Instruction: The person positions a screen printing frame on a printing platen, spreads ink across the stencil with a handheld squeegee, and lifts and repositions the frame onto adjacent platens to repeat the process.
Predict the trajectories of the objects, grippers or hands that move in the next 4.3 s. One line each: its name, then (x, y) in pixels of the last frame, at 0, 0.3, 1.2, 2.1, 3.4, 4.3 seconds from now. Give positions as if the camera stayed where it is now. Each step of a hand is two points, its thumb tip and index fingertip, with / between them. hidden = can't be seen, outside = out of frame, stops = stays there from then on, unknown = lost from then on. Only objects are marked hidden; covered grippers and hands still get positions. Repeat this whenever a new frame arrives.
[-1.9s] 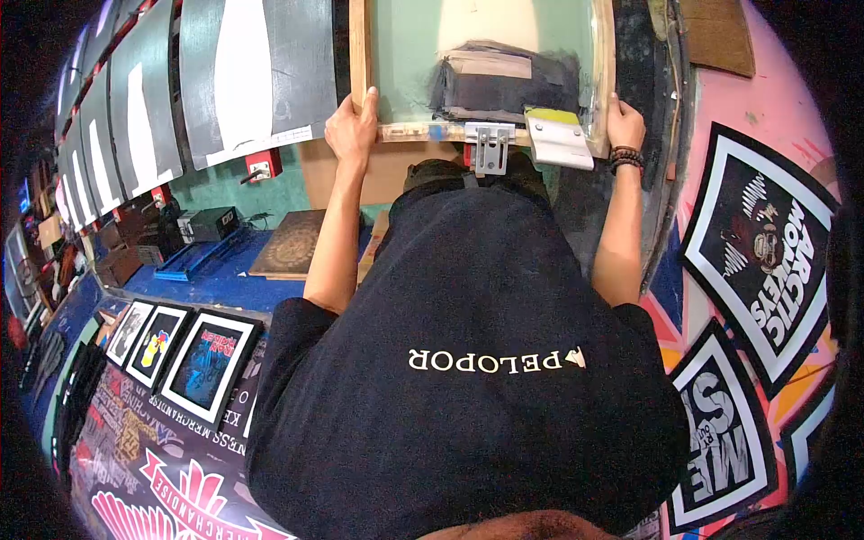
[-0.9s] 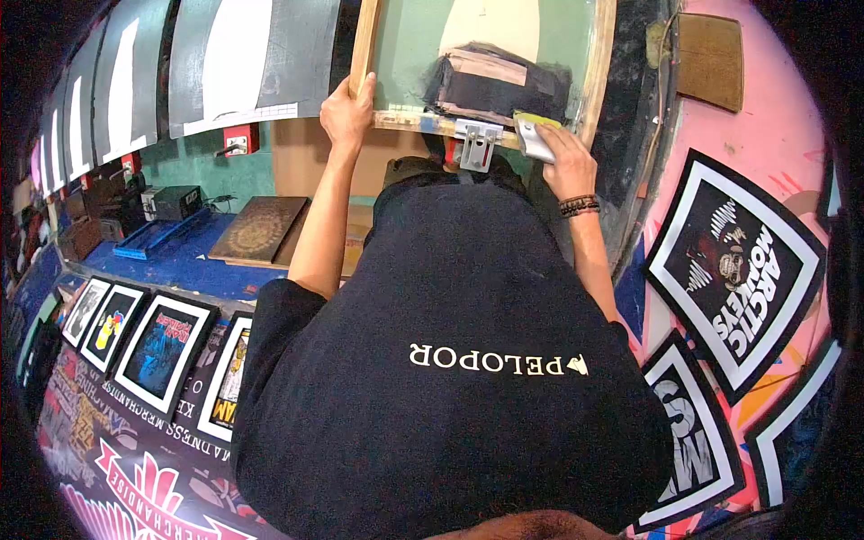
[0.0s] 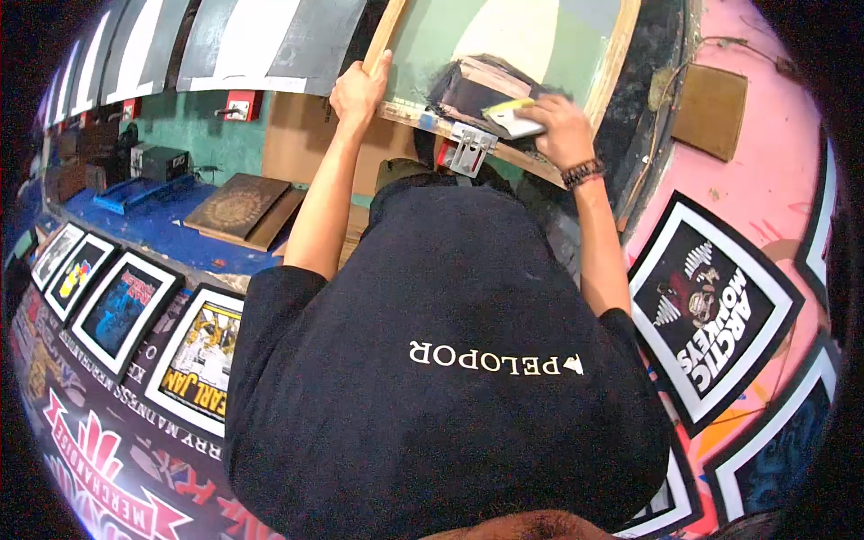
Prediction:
wooden screen printing frame: (510, 36) (503, 37) (515, 51) (503, 50) (501, 51) (507, 46)
metal-handled squeegee with yellow blade: (516, 117) (476, 99) (449, 79) (491, 94) (478, 91) (528, 122)
right hand: (543, 125)/(520, 111) (509, 99)/(482, 93) (467, 69)/(451, 69) (519, 90)/(490, 88) (504, 89)/(476, 86) (551, 122)/(529, 118)

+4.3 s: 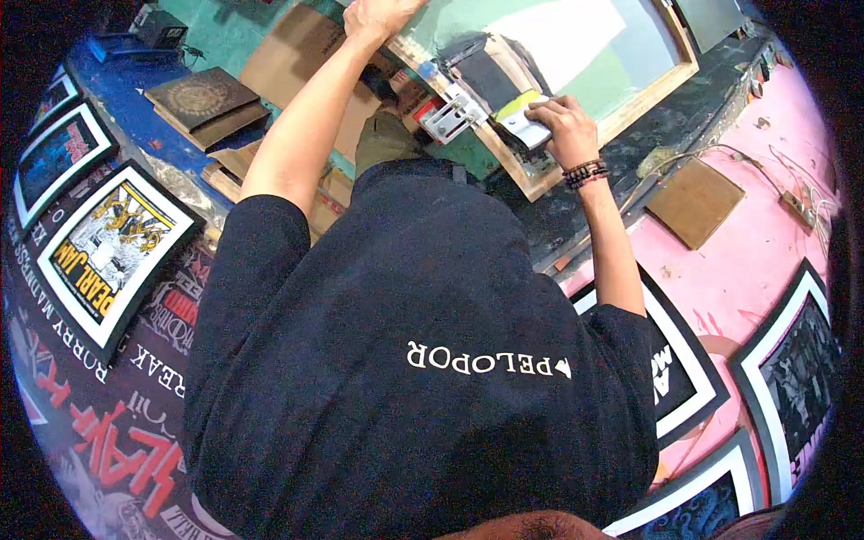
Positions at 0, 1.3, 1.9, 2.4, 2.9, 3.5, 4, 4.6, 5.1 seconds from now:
wooden screen printing frame: (547, 42) (560, 25) (553, 22) (558, 29) (563, 29) outside outside outside outside
metal-handled squeegee with yellow blade: (525, 119) (508, 132) (507, 140) (507, 140) (512, 156) (468, 109) outside outside outside
left hand: outside/(392, 1) outside (420, 2)/outside (411, 6)/outside (414, 0)/(383, 3) outside unknown
right hand: (550, 126)/(531, 113) (504, 161)/(517, 129) (547, 183)/(553, 188) (571, 172)/(552, 181) (591, 185)/(564, 192) (553, 143)/(547, 147) outside outside outside

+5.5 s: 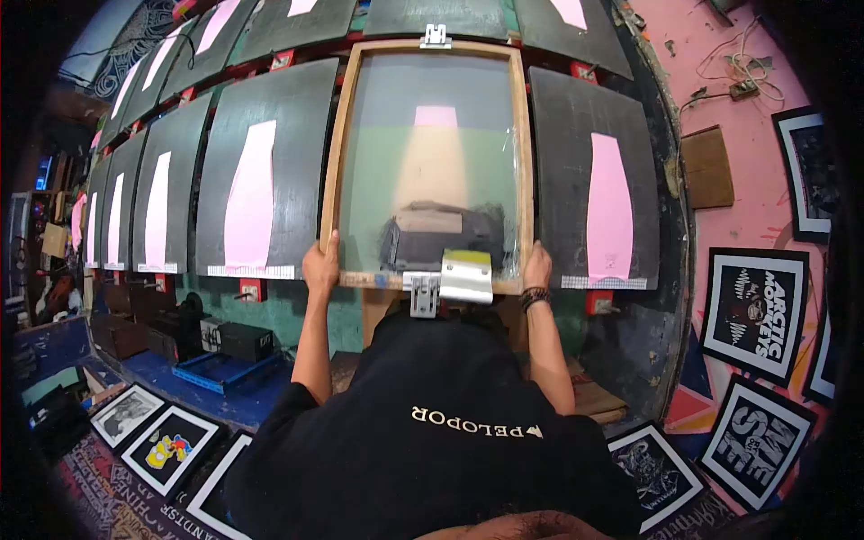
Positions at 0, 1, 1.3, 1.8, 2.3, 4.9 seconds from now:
wooden screen printing frame: (432, 155) (428, 182) (428, 187) (426, 189) (421, 190) hidden
right hand: (538, 239)/(531, 246) (536, 240)/(529, 248) (533, 240)/(530, 249) (527, 243)/(530, 251) (470, 291)/(454, 270) unknown

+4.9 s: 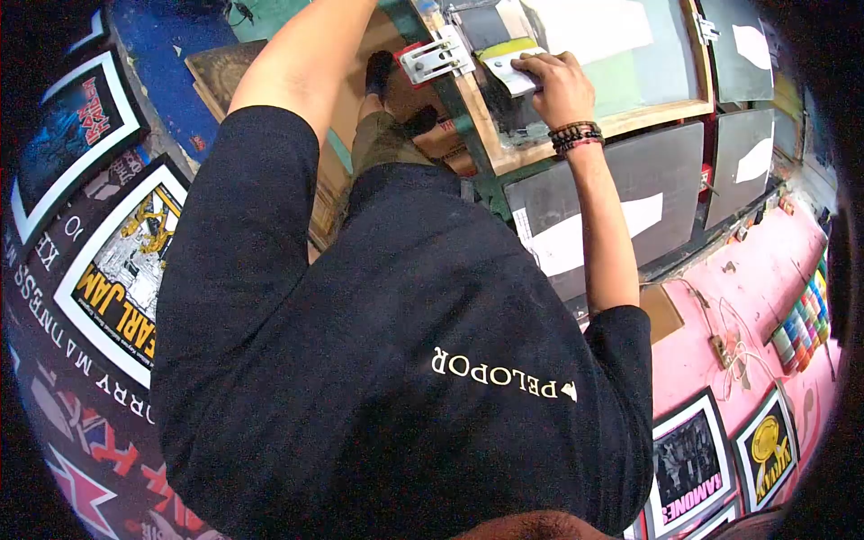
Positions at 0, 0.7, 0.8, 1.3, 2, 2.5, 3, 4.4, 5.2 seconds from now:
wooden screen printing frame: hidden hidden (574, 32) (571, 21) (578, 16) (585, 20) (595, 16) hidden hidden
metal-handled squeegee with yellow blade: hidden hidden (533, 97) (498, 97) (489, 111) (488, 109) (493, 115) outside outside

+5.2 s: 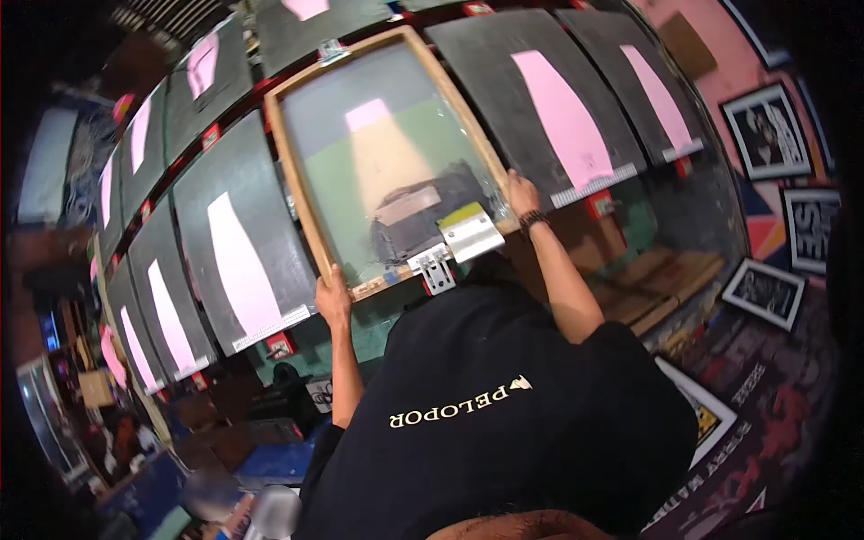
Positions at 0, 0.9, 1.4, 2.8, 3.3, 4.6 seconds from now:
wooden screen printing frame: (385, 159) (394, 157) (396, 166) (387, 170) (387, 177) (381, 181)
metal-handled squeegee with yellow blade: (470, 232) (468, 234) (468, 229) (471, 235) (471, 235) (396, 231)
right hand: (511, 168)/(509, 182) (505, 172)/(507, 185) (504, 170)/(506, 184) (504, 178)/(509, 187) (486, 252)/(461, 227) (403, 228)/(394, 240)

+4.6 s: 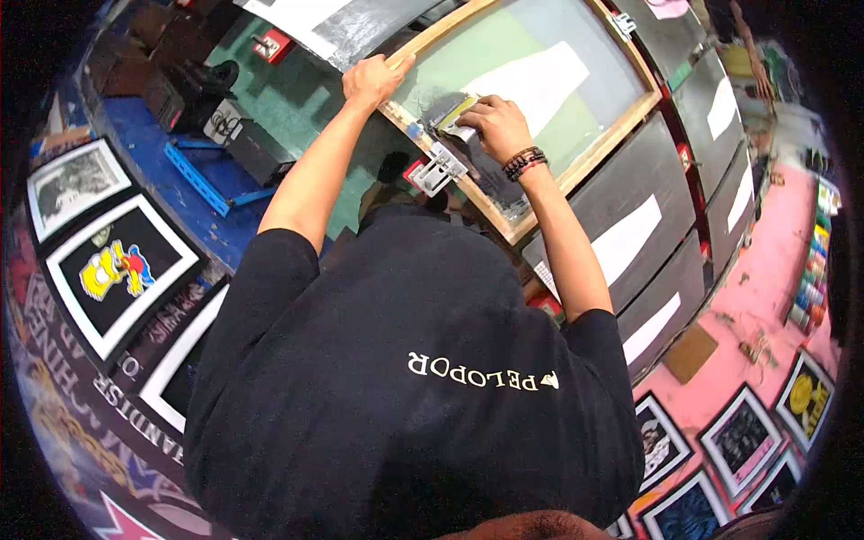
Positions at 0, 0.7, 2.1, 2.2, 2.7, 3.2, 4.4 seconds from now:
wooden screen printing frame: (516, 92) (526, 110) (517, 100) (522, 103) (520, 107) (525, 97) (516, 104)
metal-handled squeegee with yellow blade: (458, 117) (449, 118) (462, 124) (468, 132) (482, 149) (493, 160) (459, 115)
right hand: (480, 128)/(463, 122) (479, 124)/(457, 119) (485, 139)/(471, 137) (492, 144)/(476, 141) (508, 165)/(489, 155) (516, 175)/(500, 170) (480, 122)/(457, 119)

